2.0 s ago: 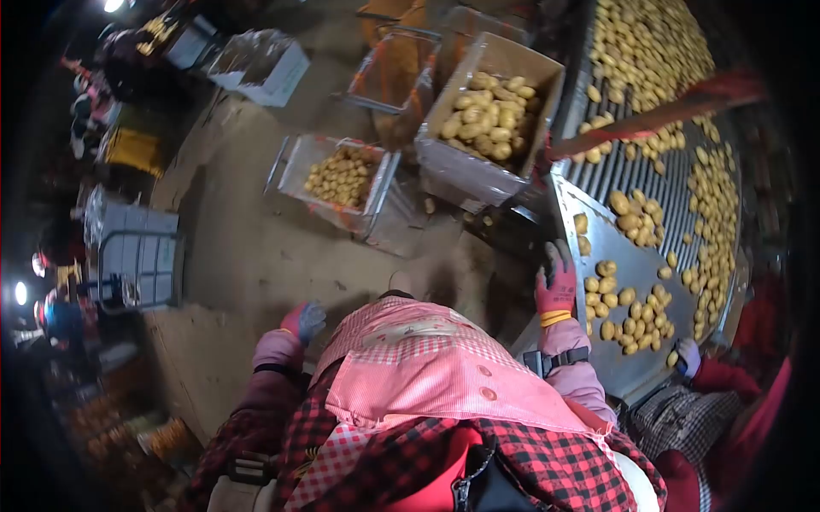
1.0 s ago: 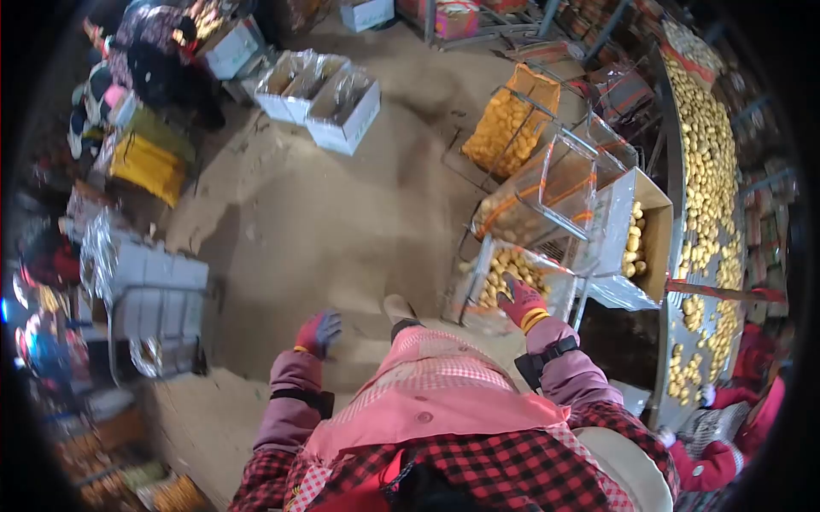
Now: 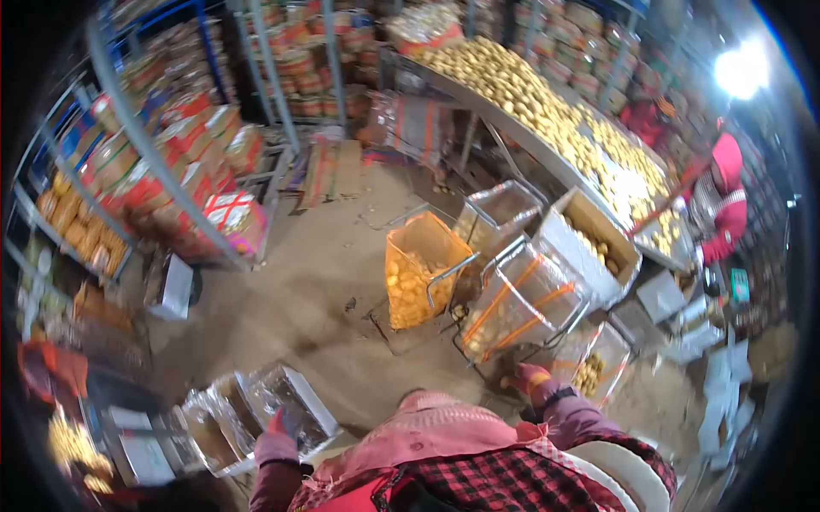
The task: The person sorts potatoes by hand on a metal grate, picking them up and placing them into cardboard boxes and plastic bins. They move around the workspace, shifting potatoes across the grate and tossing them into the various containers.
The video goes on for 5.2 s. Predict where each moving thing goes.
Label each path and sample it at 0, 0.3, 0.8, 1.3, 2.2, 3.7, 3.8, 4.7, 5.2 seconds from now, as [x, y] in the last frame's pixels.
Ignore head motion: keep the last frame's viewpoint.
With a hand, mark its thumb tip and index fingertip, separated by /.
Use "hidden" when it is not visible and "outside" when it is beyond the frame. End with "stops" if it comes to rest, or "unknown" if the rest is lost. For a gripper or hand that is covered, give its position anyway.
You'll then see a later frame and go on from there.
dark rotten potato: hidden hidden hidden hidden hidden [545, 115] [545, 115] [580, 130] [579, 126]
left hand: [276, 405]/[288, 401] [277, 290]/[286, 296] [256, 251]/[261, 256] [315, 158]/[316, 157] [460, 83]/[477, 70] [493, 84]/[502, 71] [487, 90]/[501, 82] [573, 132]/[587, 130] [492, 105]/[503, 100]
right hand: [507, 380]/[513, 372] [453, 374]/[459, 374] [435, 304]/[441, 309] [397, 253]/[417, 264] [491, 100]/[499, 91] [597, 152]/[606, 151] [574, 135]/[581, 127] [609, 180]/[614, 171] [531, 111]/[536, 104]

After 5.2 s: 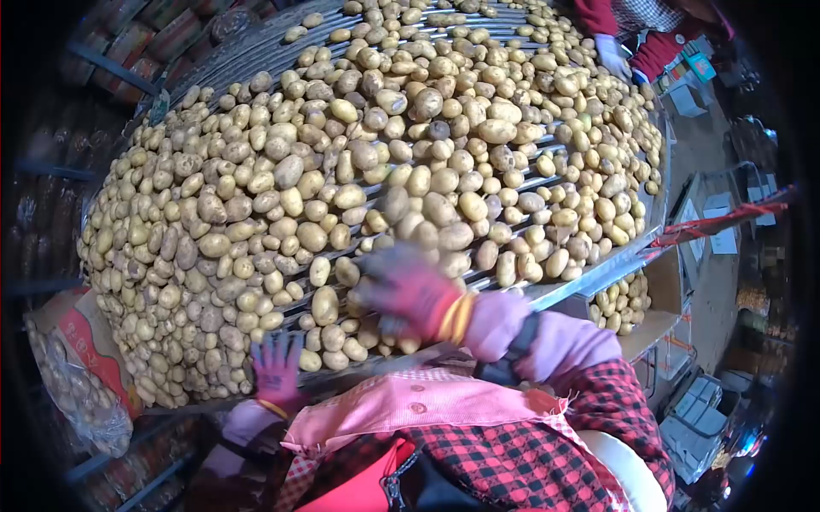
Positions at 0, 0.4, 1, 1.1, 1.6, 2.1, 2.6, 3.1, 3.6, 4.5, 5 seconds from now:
dark rotten potato: [438, 131] [438, 131] [444, 125] [468, 129] hidden hidden hidden hidden hidden hidden hidden
small yellow potato: hidden hidden hidden hidden hidden hidden hidden hidden hidden [571, 173] [608, 342]
left hand: [321, 381]/[289, 329] [368, 338]/[353, 268] [347, 323]/[324, 276] [337, 327]/[316, 282] [325, 344]/[314, 301] [319, 332]/[304, 289] [336, 304]/[327, 262] [403, 283]/[410, 237] [390, 259]/[376, 199] [387, 258]/[372, 197] [384, 260]/[368, 202]
right hand: [388, 320]/[364, 292] [441, 254]/[425, 236] [459, 130]/[437, 115] [479, 146]/[466, 109] [536, 381]/[558, 353] [592, 353]/[609, 329] [610, 170]/[625, 149] [550, 256]/[548, 232] [624, 204]/[641, 180] [570, 191]/[566, 177] [599, 353]/[609, 325]

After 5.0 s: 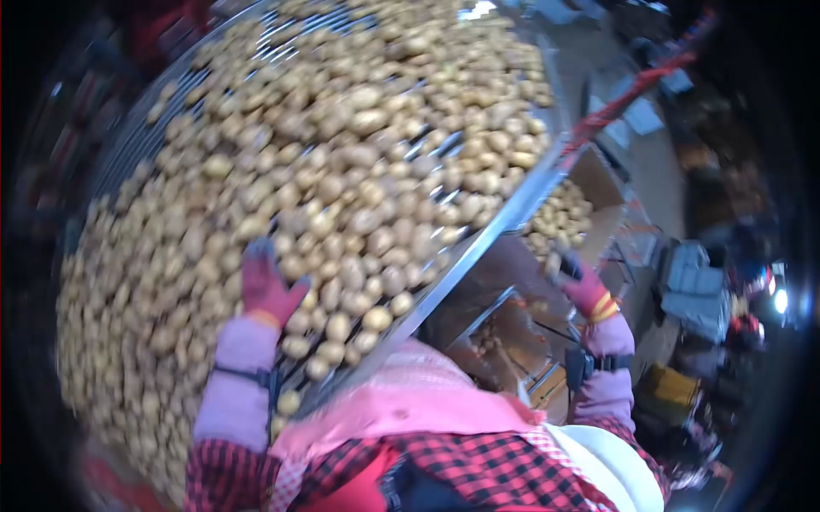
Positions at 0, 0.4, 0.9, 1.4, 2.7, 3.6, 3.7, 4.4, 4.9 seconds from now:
blemished brownish potato: hidden hidden hidden hidden hidden [220, 130] [215, 127] [479, 239] hidden
left hand: [305, 287]/[266, 242] [312, 388]/[272, 338] [348, 207]/[315, 168] [193, 317]/[160, 298] [219, 345]/[189, 315] [217, 339]/[187, 312] [217, 339]/[186, 311] [259, 365]/[228, 328] [246, 398]/[215, 372]
right hand: [550, 278]/[548, 247] [343, 351]/[305, 335] [366, 181]/[346, 164] [247, 159]/[242, 141] [263, 204]/[247, 182] [219, 139]/[209, 131] [208, 129]/[205, 124] [491, 248]/[472, 218] [257, 231]/[231, 208]

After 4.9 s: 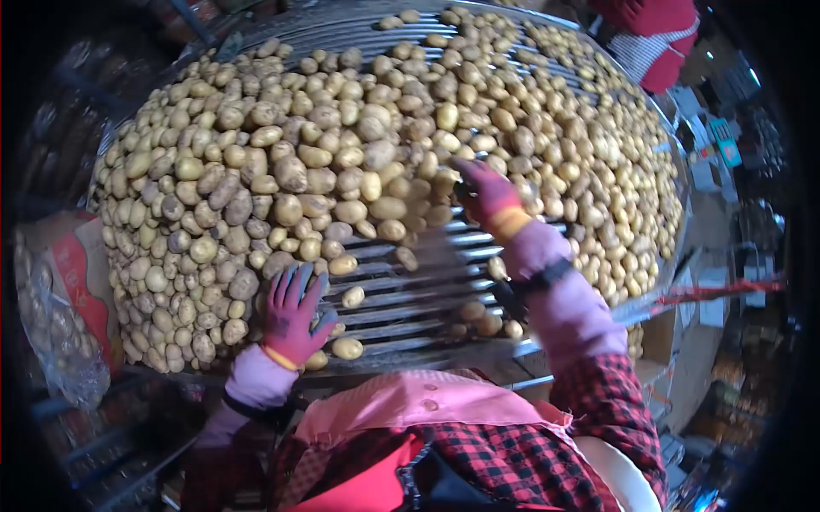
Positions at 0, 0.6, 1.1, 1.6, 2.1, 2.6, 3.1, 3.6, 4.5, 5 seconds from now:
round yellow potato: hidden [509, 200] [530, 413] hidden hidden hidden hidden hidden hidden hidden
small tan potato: hidden hidden hidden [444, 153] [507, 167] [544, 416] hidden hidden hidden hidden
pale yellow potato: hidden hidden hidden hidden hidden hidden [420, 228] [534, 350] hidden hidden
left hand: [330, 319]/[323, 276] [300, 301]/[278, 256] [427, 306]/[445, 258] [393, 296]/[394, 254] [299, 310]/[276, 278] [353, 287]/[348, 246] [314, 326]/[287, 288] [432, 277]/[451, 244] [312, 306]/[296, 262] [439, 302]/[440, 257]
right hand: [460, 196]/[455, 160] [501, 214]/[497, 186] [553, 403]/[557, 397] [466, 164]/[452, 153] [509, 173]/[500, 152] [541, 417]/[550, 404] [425, 246]/[416, 212] [532, 349]/[530, 327] [489, 345]/[495, 305] [536, 185]/[529, 161]

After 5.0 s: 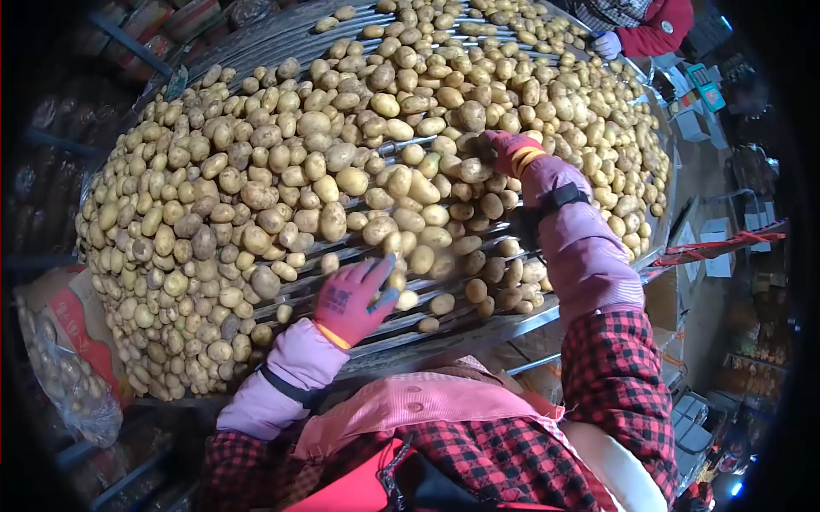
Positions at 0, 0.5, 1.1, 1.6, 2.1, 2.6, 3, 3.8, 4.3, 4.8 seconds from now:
greenish potato: hidden hidden [470, 192] [471, 234] hidden hidden hidden hidden hidden hidden
tan blemished potato: hidden hidden hidden hidden hidden hidden hidden hidden [240, 309] [539, 403]
left hand: [395, 302]/[389, 256] [368, 254]/[361, 218] [364, 278]/[359, 243] [338, 306]/[330, 274] [423, 278]/[436, 224] [215, 336]/[176, 321] [322, 343]/[275, 306] [210, 373]/[183, 365] [215, 377]/[189, 367] [231, 378]/[206, 362]
right hand: [494, 160]/[484, 136] [437, 154]/[432, 149] [473, 203]/[466, 184] [465, 247]/[458, 211] [545, 391]/[561, 373] [560, 208]/[574, 173] [424, 177]/[410, 147] [273, 247]/[270, 228] [240, 315]/[241, 303] [535, 403]/[549, 384]

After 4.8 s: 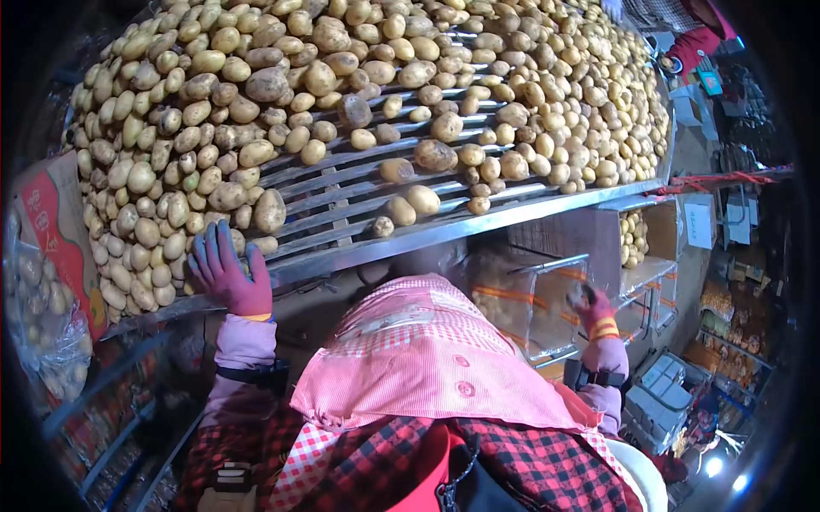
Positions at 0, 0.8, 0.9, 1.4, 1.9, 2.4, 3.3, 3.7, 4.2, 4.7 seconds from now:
tan blemished potato: [578, 297] [590, 275] [553, 319] hidden hidden hidden hidden hidden hidden hidden
yellow potato with brown patch: [397, 170] [397, 170] [397, 170] [596, 216] hidden hidden hidden hidden hidden hidden
left hand: [254, 248]/[225, 221] [255, 250]/[227, 224] [256, 251]/[228, 224] [279, 257]/[259, 220] [389, 206]/[373, 158] [322, 202]/[291, 157] [222, 141]/[193, 123] [193, 30]/[182, 7] [196, 65]/[181, 33] [210, 237]/[187, 210]
right hand: [576, 296]/[585, 278] [589, 276]/[589, 257] [553, 260]/[564, 227] [579, 219]/[591, 182] [437, 194]/[416, 177] [547, 79]/[543, 61] [212, 103]/[203, 93] [506, 53]/[505, 25] [600, 202]/[617, 187] [229, 79]/[230, 65]

